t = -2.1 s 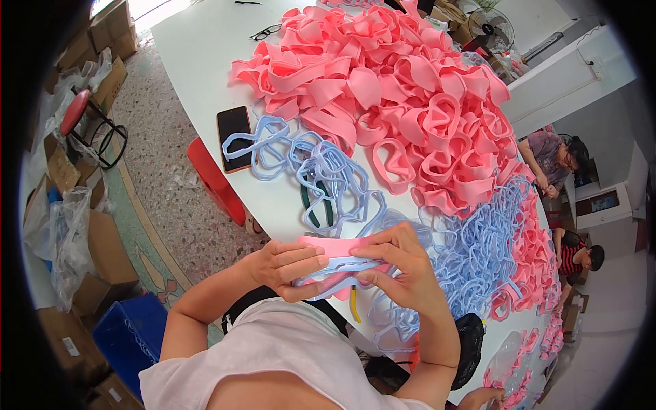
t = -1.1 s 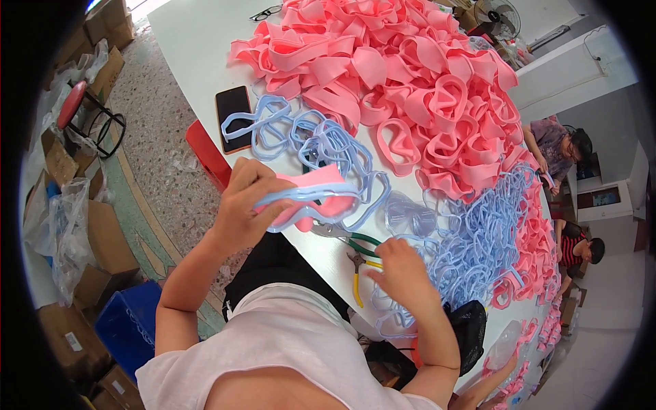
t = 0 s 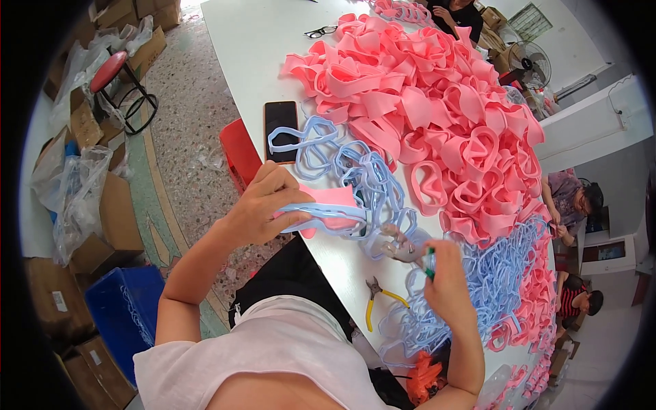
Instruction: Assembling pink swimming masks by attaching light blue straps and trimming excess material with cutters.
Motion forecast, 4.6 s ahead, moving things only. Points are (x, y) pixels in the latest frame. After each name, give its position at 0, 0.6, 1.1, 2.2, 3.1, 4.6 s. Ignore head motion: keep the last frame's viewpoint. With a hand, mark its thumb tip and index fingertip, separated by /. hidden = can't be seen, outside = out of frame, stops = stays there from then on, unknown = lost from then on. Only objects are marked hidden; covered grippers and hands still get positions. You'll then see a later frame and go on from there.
pink swimming mask with light blue frame: (326, 213) (338, 234) (337, 234) (340, 233) (350, 232) (351, 227)
green-handled metal pliers: (412, 252) (404, 238) (405, 236) (403, 237) (402, 240) (432, 238)
left hand: (305, 219)/(308, 201) (323, 244)/(329, 225) (325, 245)/(332, 226) (334, 248)/(335, 232) (336, 248)/(340, 241) (334, 233)/(343, 220)
right hand: (433, 272)/(429, 246) (437, 240)/(432, 216) (435, 238)/(432, 219) (433, 235)/(430, 214) (432, 234)/(433, 223) (460, 230)/(464, 227)

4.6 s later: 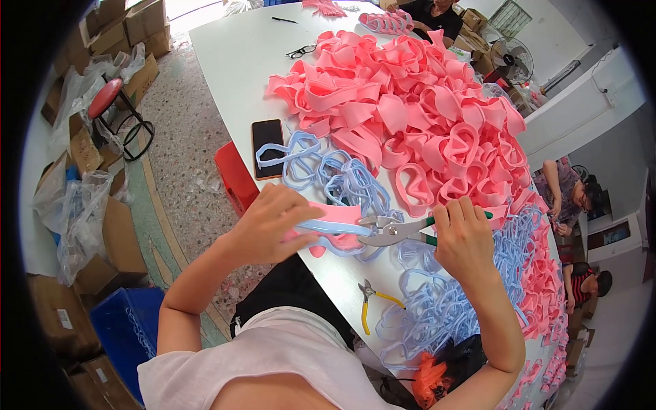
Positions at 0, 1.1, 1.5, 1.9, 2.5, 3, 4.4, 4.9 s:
pink swimming mask with light blue frame: (330, 228) (327, 206) (329, 208) (328, 212) (325, 217) (327, 220) (300, 190) (328, 213)
green-handled metal pliers: (410, 231) (406, 226) (405, 229) (399, 233) (399, 239) (401, 229) (355, 266) (365, 272)
left hand: (315, 235)/(320, 221) (313, 205)/(307, 190) (316, 211)/(309, 196) (323, 215)/(323, 184) (321, 224)/(326, 194) (328, 213)/(332, 184) (267, 152)/(283, 145) (299, 173)/(309, 155)
right hand: (441, 222)/(443, 218) (437, 246)/(431, 211) (435, 242)/(430, 220) (432, 241)/(430, 224) (431, 242)/(429, 229) (430, 237)/(430, 227) (362, 282)/(377, 270) (346, 237)/(353, 196)

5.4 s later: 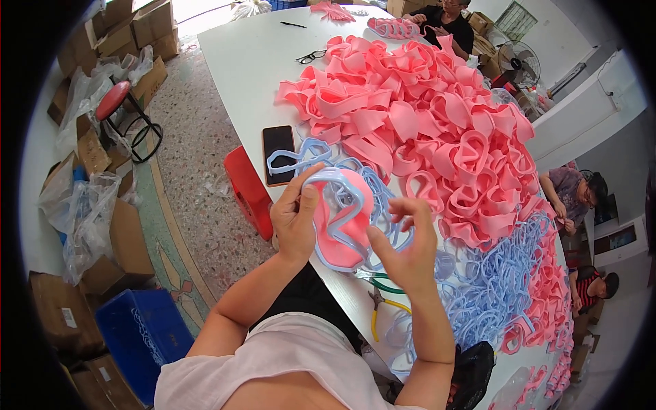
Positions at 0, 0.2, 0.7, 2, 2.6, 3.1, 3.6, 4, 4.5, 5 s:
pink swimming mask with light blue frame: (340, 218) (339, 211) (344, 217) (365, 216) (334, 207) (320, 197) (322, 199) (323, 205) (340, 210) (339, 198)
green-handled metal pliers: (379, 281) (379, 281) (379, 281) (379, 281) (368, 275) (368, 274) (367, 270) (404, 228) (381, 215) (373, 204)
left hand: (312, 184)/(316, 165) (304, 185)/(308, 165) (330, 214)/(329, 178) (345, 233)/(350, 219) (318, 218)/(316, 210) (301, 216)/(302, 206) (301, 225)/(300, 210) (295, 222)/(299, 210) (308, 235)/(314, 223) (310, 227)/(317, 213)
right hand: (370, 230)/(388, 208) (342, 242)/(354, 228) (352, 242)/(361, 230) (397, 250)/(409, 231) (388, 304)/(392, 280) (390, 294)/(394, 276) (394, 279)/(396, 269) (445, 239)/(434, 211) (432, 199)/(414, 167) (419, 175)/(417, 171)

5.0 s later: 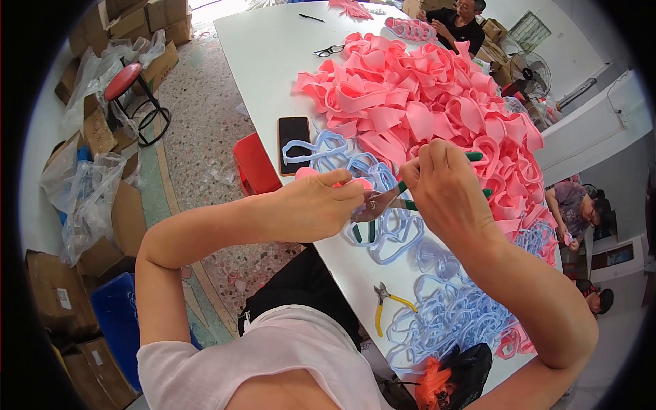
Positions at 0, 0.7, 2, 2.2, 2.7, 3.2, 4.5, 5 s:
pink swimming mask with light blue frame: (357, 191) (342, 181) (345, 191) (341, 185) (344, 167) (347, 164) (370, 180) (352, 190)
green-handled metal pliers: (394, 197) (436, 197) (434, 206) (434, 195) (413, 204) (428, 205) (405, 197) (405, 199)
left hand: (326, 217)/(333, 204) (312, 202)/(315, 190) (316, 213)/(324, 199) (316, 203)/(321, 191) (327, 185)/(323, 173) (328, 182)/(329, 155) (331, 197)/(354, 187) (331, 181)/(331, 167)
right hand: (436, 173)/(435, 169) (481, 205)/(476, 176) (477, 210)/(481, 204) (466, 217)/(470, 198) (430, 244)/(430, 222) (442, 240)/(443, 224) (453, 196)/(455, 182) (450, 210)/(452, 194)

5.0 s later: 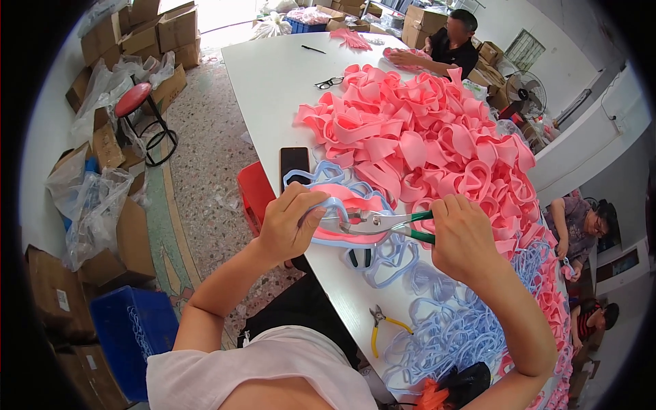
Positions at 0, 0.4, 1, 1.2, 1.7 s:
pink swimming mask with light blue frame: (343, 215) (343, 221) (337, 232) (332, 228) (320, 221)
green-handled metal pliers: (395, 223) (396, 223) (404, 236) (401, 239) (362, 299)
left hand: (324, 207)/(324, 194) (328, 210)/(330, 199) (325, 213)/(333, 203) (319, 211)/(327, 202) (288, 188)/(300, 181)
right hand: (438, 232)/(440, 217) (440, 231)/(442, 215) (450, 224)/(448, 210) (450, 232)/(446, 214) (374, 316)/(394, 304)

